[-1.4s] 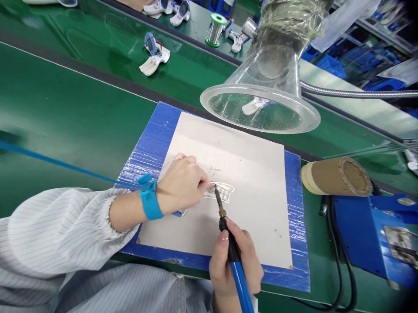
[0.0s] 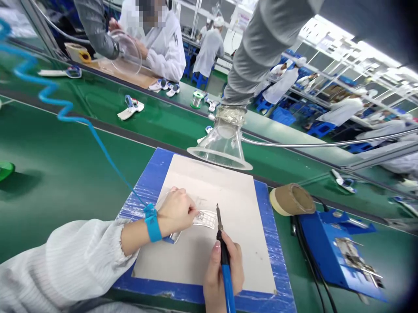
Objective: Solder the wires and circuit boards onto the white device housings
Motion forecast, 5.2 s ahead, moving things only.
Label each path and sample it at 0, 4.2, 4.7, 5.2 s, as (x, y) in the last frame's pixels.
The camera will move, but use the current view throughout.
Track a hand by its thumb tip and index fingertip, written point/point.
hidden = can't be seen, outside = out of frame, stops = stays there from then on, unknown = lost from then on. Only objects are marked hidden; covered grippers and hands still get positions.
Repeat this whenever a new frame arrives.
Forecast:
blue-handled soldering iron: (224, 256) (214, 236) (224, 253) (223, 257)
white device housing with circuit board: (195, 220) (181, 214) stops
thin solder wire: hidden hidden (183, 232) (191, 240)
left hand: (197, 211)/(193, 221) (184, 200)/(186, 182) (175, 233)/(186, 228) (180, 238)/(182, 249)
right hand: (217, 245)/(221, 233) (205, 227)/(210, 213) (211, 245)/(221, 230) (209, 245)/(219, 235)

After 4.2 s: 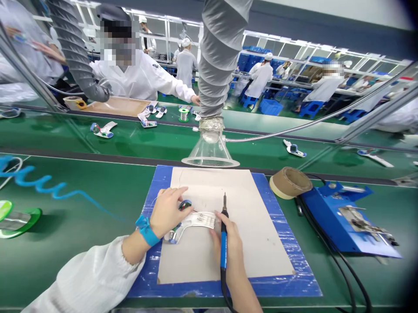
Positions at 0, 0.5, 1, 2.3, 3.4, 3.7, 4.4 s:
blue-handled soldering iron: (224, 233) (234, 244) (232, 247) (215, 260) (217, 254) (216, 254) (219, 246)
thin solder wire: hidden (192, 232) (201, 238) (187, 215) (188, 213) (189, 213) hidden
left hand: (190, 207)/(188, 190) (186, 234)/(193, 228) (191, 238)/(194, 246) (181, 215)/(180, 221) (184, 212)/(182, 217) (185, 213)/(183, 218) (193, 201)/(198, 200)
right hand: (214, 226)/(216, 213) (221, 240)/(227, 224) (218, 239)/(226, 229) (213, 253)/(210, 242) (213, 246)/(211, 236) (212, 244)/(211, 236) (210, 235)/(213, 219)

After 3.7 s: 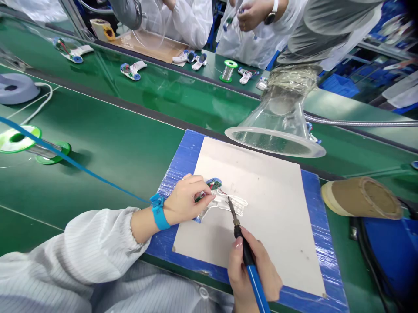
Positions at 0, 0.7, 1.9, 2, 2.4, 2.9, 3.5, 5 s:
blue-handled soldering iron: (246, 252) (248, 243) (238, 234) (239, 235) (245, 239) (250, 260) (245, 260) (246, 254)
thin solder wire: (218, 196) hidden hidden hidden (189, 177) stops
left hand: (214, 194)/(209, 198) (226, 183)/(230, 183) (217, 196)/(218, 200) (218, 196)/(220, 201) (221, 198)/(221, 202) stops
right hand: (240, 238)/(242, 231) (238, 227)/(245, 210) (233, 228)/(237, 209) (233, 227)/(237, 208) (238, 226)/(240, 211) (243, 247)/(246, 237) (239, 247)/(240, 237) (238, 241)/(241, 231)

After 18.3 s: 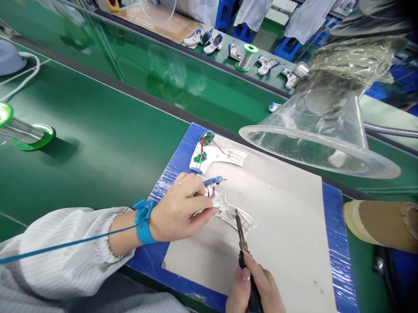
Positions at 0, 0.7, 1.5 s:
blue-handled soldering iron: (249, 274) (242, 261) (236, 260)
white device housing with circuit board: (216, 155) (220, 155) (223, 158)
white device housing with circuit board: (223, 207) (217, 214) (219, 208)
thin solder wire: (221, 209) (187, 156) (158, 196)
left hand: (214, 204)/(209, 211) (228, 171)/(227, 177) (220, 181)/(207, 170)
right hand: (243, 269)/(239, 253) (234, 246)/(244, 229) (230, 248)/(242, 229)

